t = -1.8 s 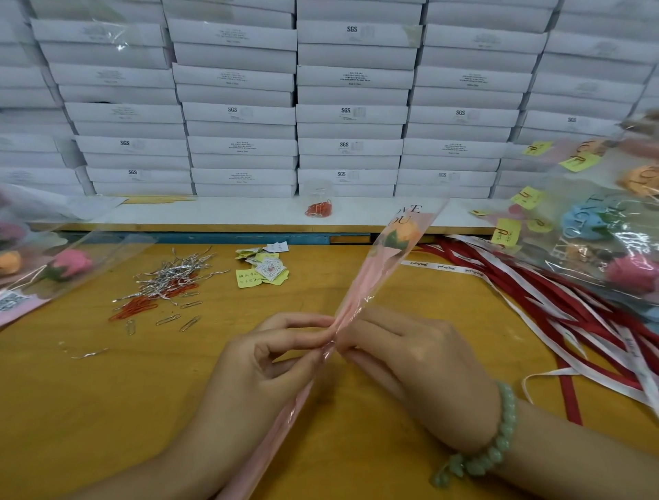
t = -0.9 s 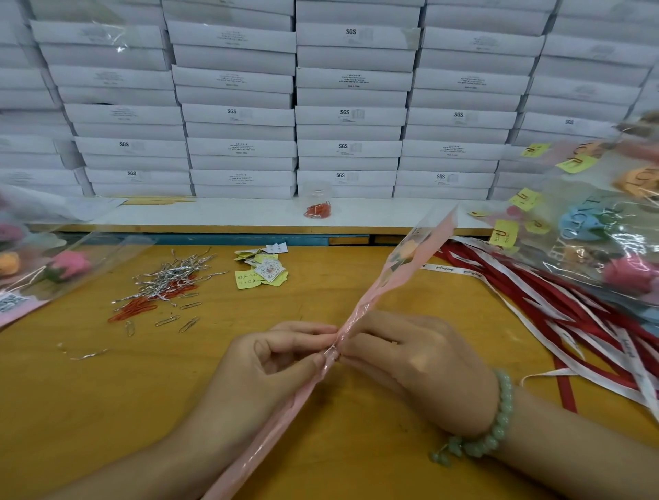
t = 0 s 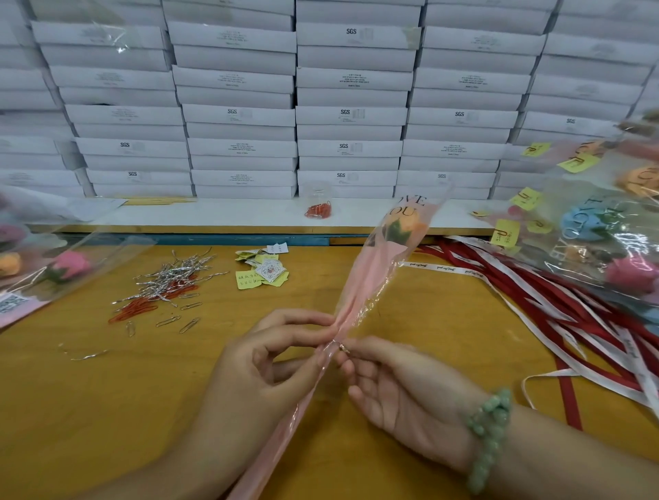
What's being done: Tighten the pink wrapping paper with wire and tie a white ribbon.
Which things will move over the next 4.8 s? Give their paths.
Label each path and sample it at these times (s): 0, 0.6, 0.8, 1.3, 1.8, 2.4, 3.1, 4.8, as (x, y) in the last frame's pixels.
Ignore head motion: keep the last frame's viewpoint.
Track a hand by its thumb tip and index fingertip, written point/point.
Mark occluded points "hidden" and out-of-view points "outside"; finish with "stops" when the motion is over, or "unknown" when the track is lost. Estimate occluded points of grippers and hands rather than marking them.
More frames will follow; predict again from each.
orange rose in pink paper and clear sleeve: (332, 344) (329, 342) (330, 344) (335, 350) (339, 355) (349, 360) stops
silver twist wire: (340, 346) (334, 340) (335, 341) (338, 353) (364, 321) hidden hidden hidden
left hand: (332, 362)/(346, 337) (327, 358)/(340, 333) (329, 361)/(344, 337) (338, 361)/(357, 345) (343, 392)/(366, 349) (346, 400)/(367, 362) (334, 385)/(358, 345) unknown
right hand: (331, 344)/(326, 348) (335, 349)/(328, 343) (335, 350)/(329, 351) (338, 364)/(336, 365) (350, 344)/(355, 363) (473, 280)/(463, 260) (468, 281)/(462, 274) (436, 288)/(426, 281)

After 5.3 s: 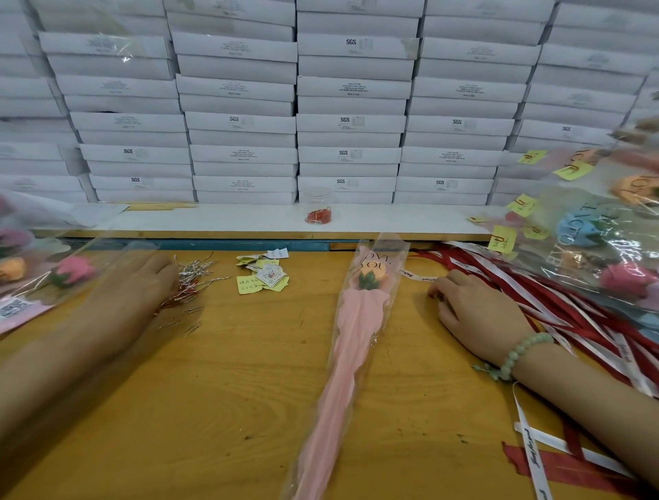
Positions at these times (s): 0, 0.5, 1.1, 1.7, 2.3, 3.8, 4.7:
orange rose in pink paper and clear sleeve: (346, 365) (346, 365) (346, 365) (339, 366) (322, 354) (325, 364) (322, 362)
silver twist wire: hidden hidden (331, 368) (376, 320) (356, 325) (341, 341) (323, 354)
right hand: (434, 294)/(424, 286) (428, 276)/(414, 265) (330, 370)/(327, 368) (373, 313)/(363, 318) (354, 334)/(346, 340) (342, 343)/(332, 350) (331, 354)/(329, 365)

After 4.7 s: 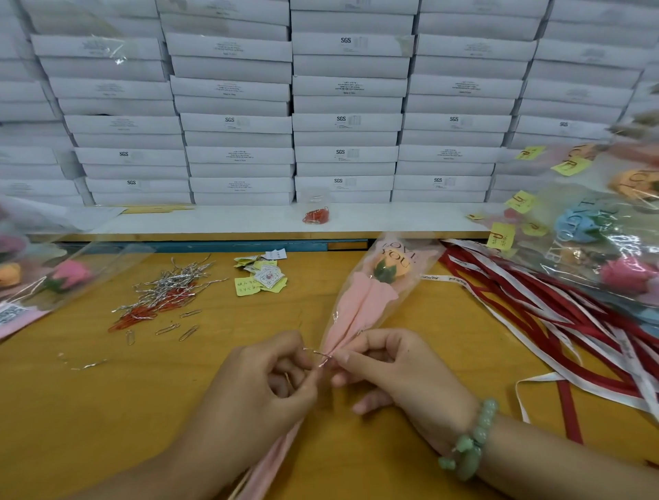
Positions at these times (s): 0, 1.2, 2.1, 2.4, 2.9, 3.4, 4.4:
orange rose in pink paper and clear sleeve: (321, 364) (323, 351) stops
left hand: (325, 378)/(313, 380) (315, 359)/(321, 364) (323, 363)/(320, 368) (329, 361)/(314, 371) (335, 361)/(320, 370) (324, 362)/(323, 369) (333, 361)/(322, 377)
right hand: (330, 355)/(328, 366) (335, 354)/(330, 357) (333, 360)/(332, 357) (336, 354)/(335, 351) (334, 354)/(331, 355) (335, 352)/(333, 353) (333, 354)/(337, 350)

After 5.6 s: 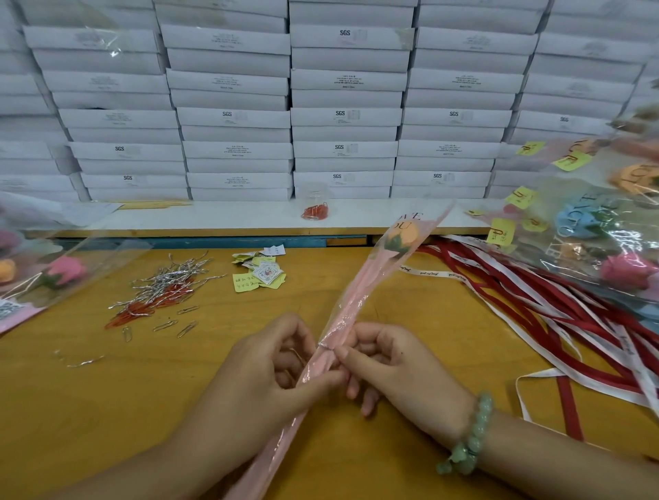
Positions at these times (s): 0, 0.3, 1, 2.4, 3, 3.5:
left hand: (349, 377)/(317, 358) (331, 366)/(325, 355) (316, 354)/(321, 370) (324, 347)/(323, 362) (323, 358)/(330, 367) (337, 362)/(344, 345)
right hand: (332, 350)/(333, 365) (334, 353)/(329, 367) (330, 353)/(315, 351) (323, 358)/(326, 364) (326, 357)/(334, 366) (329, 348)/(334, 358)

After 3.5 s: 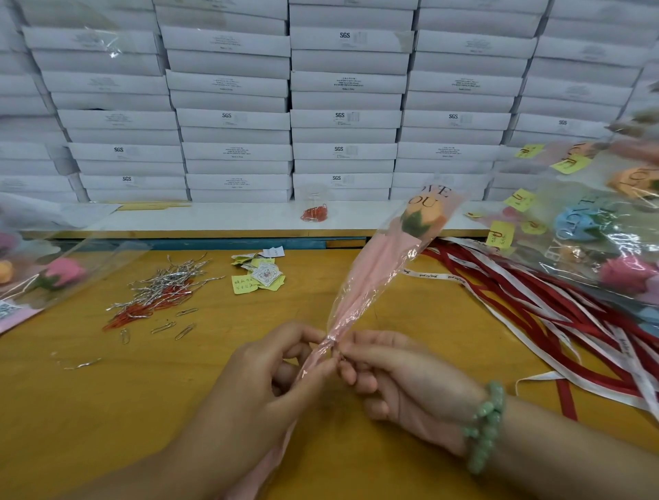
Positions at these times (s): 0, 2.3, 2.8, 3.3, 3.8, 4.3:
orange rose in pink paper and clear sleeve: (329, 341) (349, 345) (344, 353) (326, 335) (308, 353) (262, 351)
silver twist wire: (332, 339) (346, 348) (346, 348) hidden hidden hidden
white printed ribbon: (504, 321) (398, 401) (395, 386) (370, 327) (377, 349) (359, 363)
left hand: (337, 365)/(344, 348) (325, 373)/(346, 334) (309, 366)/(312, 363) (271, 319)/(283, 340) (258, 287)/(293, 278) (245, 299)/(290, 269)
right hand: (328, 351)/(333, 360) (353, 371)/(373, 338) (352, 359)/(363, 343) (399, 283)/(394, 308) (428, 296)/(421, 325) (455, 252)/(432, 296)

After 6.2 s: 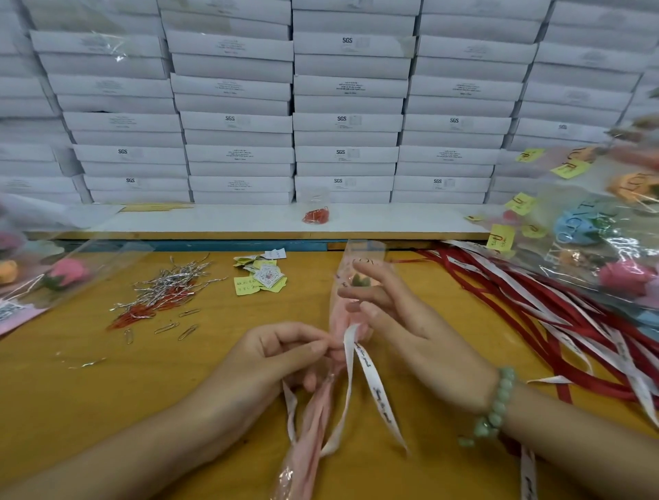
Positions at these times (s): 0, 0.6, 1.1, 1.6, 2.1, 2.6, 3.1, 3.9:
white printed ribbon: (333, 443) (342, 455) (340, 437) (334, 436) (337, 427) (341, 427) (344, 397) (333, 384)
left hand: (328, 354)/(345, 349) (350, 384)/(366, 345) (334, 369)/(351, 329) (317, 361)/(335, 323) (327, 372)/(355, 334) (327, 364)/(357, 319) (302, 333)/(301, 330) (281, 336)/(286, 333)
right hand: (362, 304)/(347, 261) (359, 322)/(320, 280) (352, 322)/(356, 326) (345, 350)/(342, 332) (342, 344)/(342, 345) (340, 357)/(325, 334) (379, 309)/(392, 337) (406, 353)/(438, 362)

